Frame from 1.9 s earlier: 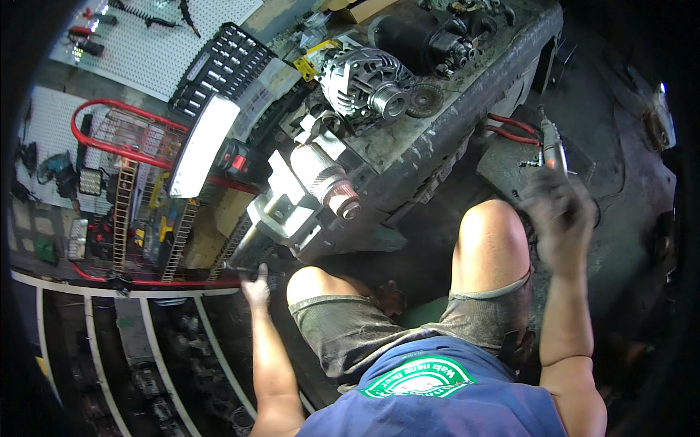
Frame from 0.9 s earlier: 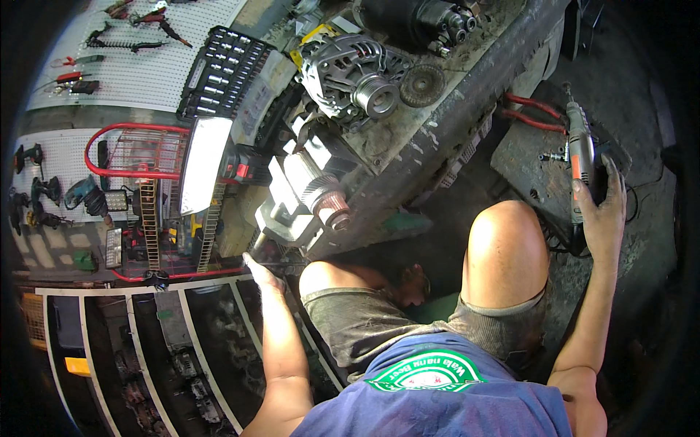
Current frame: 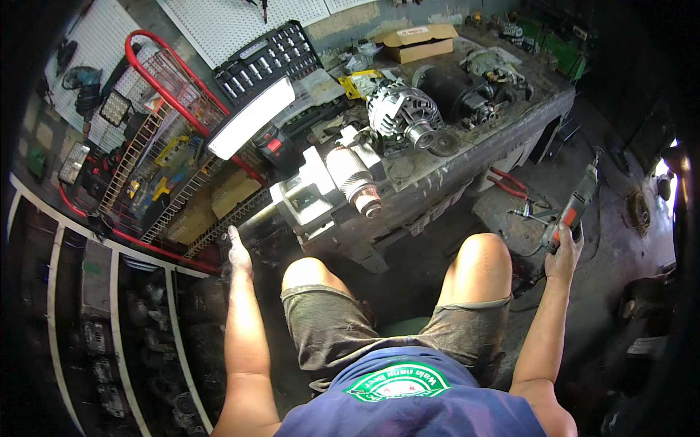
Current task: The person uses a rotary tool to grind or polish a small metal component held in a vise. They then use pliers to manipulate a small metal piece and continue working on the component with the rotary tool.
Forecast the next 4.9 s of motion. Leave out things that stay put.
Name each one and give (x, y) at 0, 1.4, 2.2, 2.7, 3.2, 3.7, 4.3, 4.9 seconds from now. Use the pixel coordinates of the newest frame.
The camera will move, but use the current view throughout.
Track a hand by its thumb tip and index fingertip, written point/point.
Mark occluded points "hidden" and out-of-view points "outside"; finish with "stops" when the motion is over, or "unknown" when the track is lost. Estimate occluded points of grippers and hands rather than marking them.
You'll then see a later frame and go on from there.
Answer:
grey and orange rotary tool: (575, 204) (373, 226) (417, 170) (439, 154) (424, 166) (432, 169) (423, 168) (424, 174)
left hand: (229, 226)/(237, 234) (352, 242)/(332, 218) (352, 160)/(369, 149) (411, 170)/(390, 173) (420, 182)/(420, 169) (424, 191)/(433, 189) (418, 186)/(432, 183) (416, 194)/(427, 194)
right hand: (563, 224)/(566, 212) (412, 234)/(379, 222) (427, 169)/(410, 153) (443, 155)/(428, 152) (444, 162)/(430, 165) (446, 165)/(436, 170) (445, 161)/(435, 169) (439, 163)/(431, 171)

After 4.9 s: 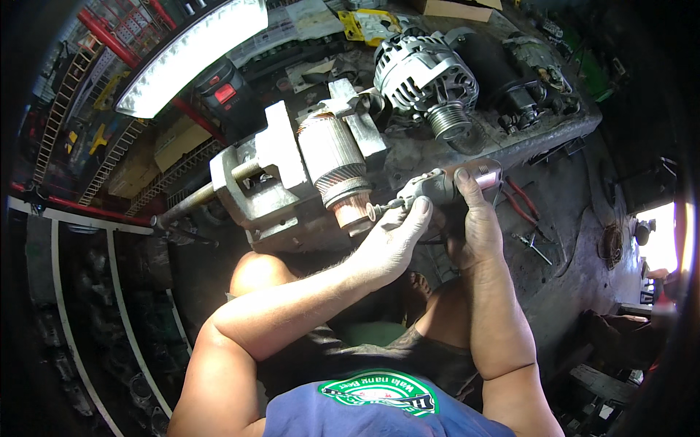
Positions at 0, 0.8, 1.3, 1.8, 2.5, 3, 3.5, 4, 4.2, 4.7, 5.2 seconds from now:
grey and orange rotary tool: (446, 187) (443, 185) (441, 185) (443, 184) (443, 183) (443, 181) (441, 178) stops
left hand: (422, 204)/(432, 200) (423, 198)/(431, 208) (422, 196)/(433, 207) (424, 198)/(434, 200) (426, 197)/(438, 184) (425, 196)/(436, 189) (424, 192)/(433, 186) (424, 185)/(433, 168) (423, 184)/(431, 168) (423, 184)/(432, 169) (425, 187)/(440, 176)
right hand: (463, 170)/(445, 171) (460, 166)/(442, 170) (459, 167)/(441, 170) (458, 167)/(442, 170) (460, 166)/(443, 169) (460, 164)/(442, 167) (460, 160)/(440, 165) (458, 156)/(438, 160) (454, 155)/(436, 161) (457, 155)/(437, 160) (459, 159)/(439, 164)

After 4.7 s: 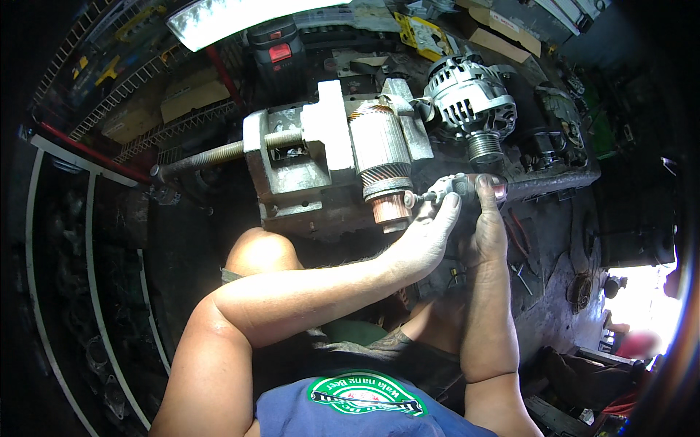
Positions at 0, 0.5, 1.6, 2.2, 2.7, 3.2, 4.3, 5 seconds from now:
left hand: (454, 198)/(457, 186) (455, 201)/(465, 194) (453, 212)/(460, 205) (453, 208)/(456, 198) (450, 204)/(450, 194) (452, 208)/(450, 204) (452, 196)/(459, 195) (453, 191)/(450, 187)

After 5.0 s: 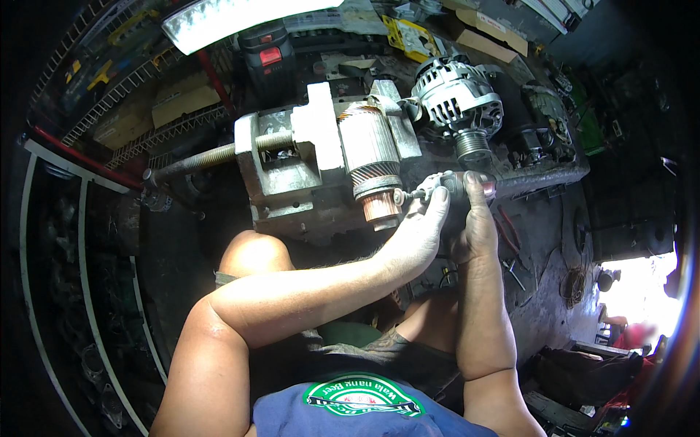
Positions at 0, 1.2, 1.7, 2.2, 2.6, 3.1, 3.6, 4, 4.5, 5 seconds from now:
left hand: (441, 189)/(440, 185) (442, 197)/(444, 193) (443, 201)/(443, 202) (444, 200)/(446, 197) (446, 203)/(446, 195) (444, 193)/(447, 189) (447, 190)/(451, 184) (447, 185)/(448, 185) (446, 186)/(443, 190) (447, 195)/(446, 186)

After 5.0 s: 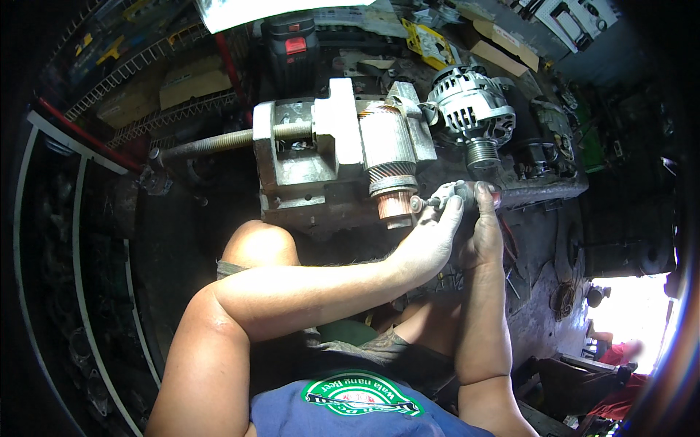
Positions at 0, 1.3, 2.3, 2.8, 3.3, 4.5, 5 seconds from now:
left hand: (457, 199)/(454, 191) (455, 204)/(455, 197) (455, 196)/(453, 189) (450, 196)/(453, 190) (434, 193)/(443, 203) (444, 202)/(448, 200) (453, 206)/(447, 198)

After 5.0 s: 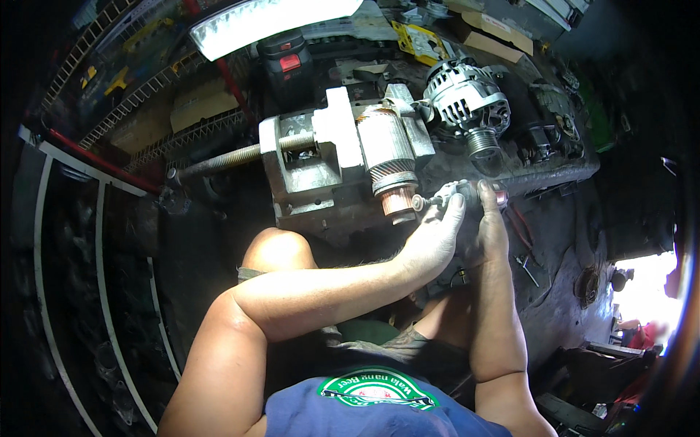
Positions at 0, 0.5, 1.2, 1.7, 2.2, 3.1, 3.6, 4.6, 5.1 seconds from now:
left hand: (458, 198)/(454, 192) (461, 200)/(458, 193) (460, 188)/(462, 180) (460, 186)/(463, 183) (460, 189)/(461, 184) (459, 185)/(460, 185) (459, 195)/(458, 193) (459, 188)/(459, 181) (460, 196)/(463, 195)

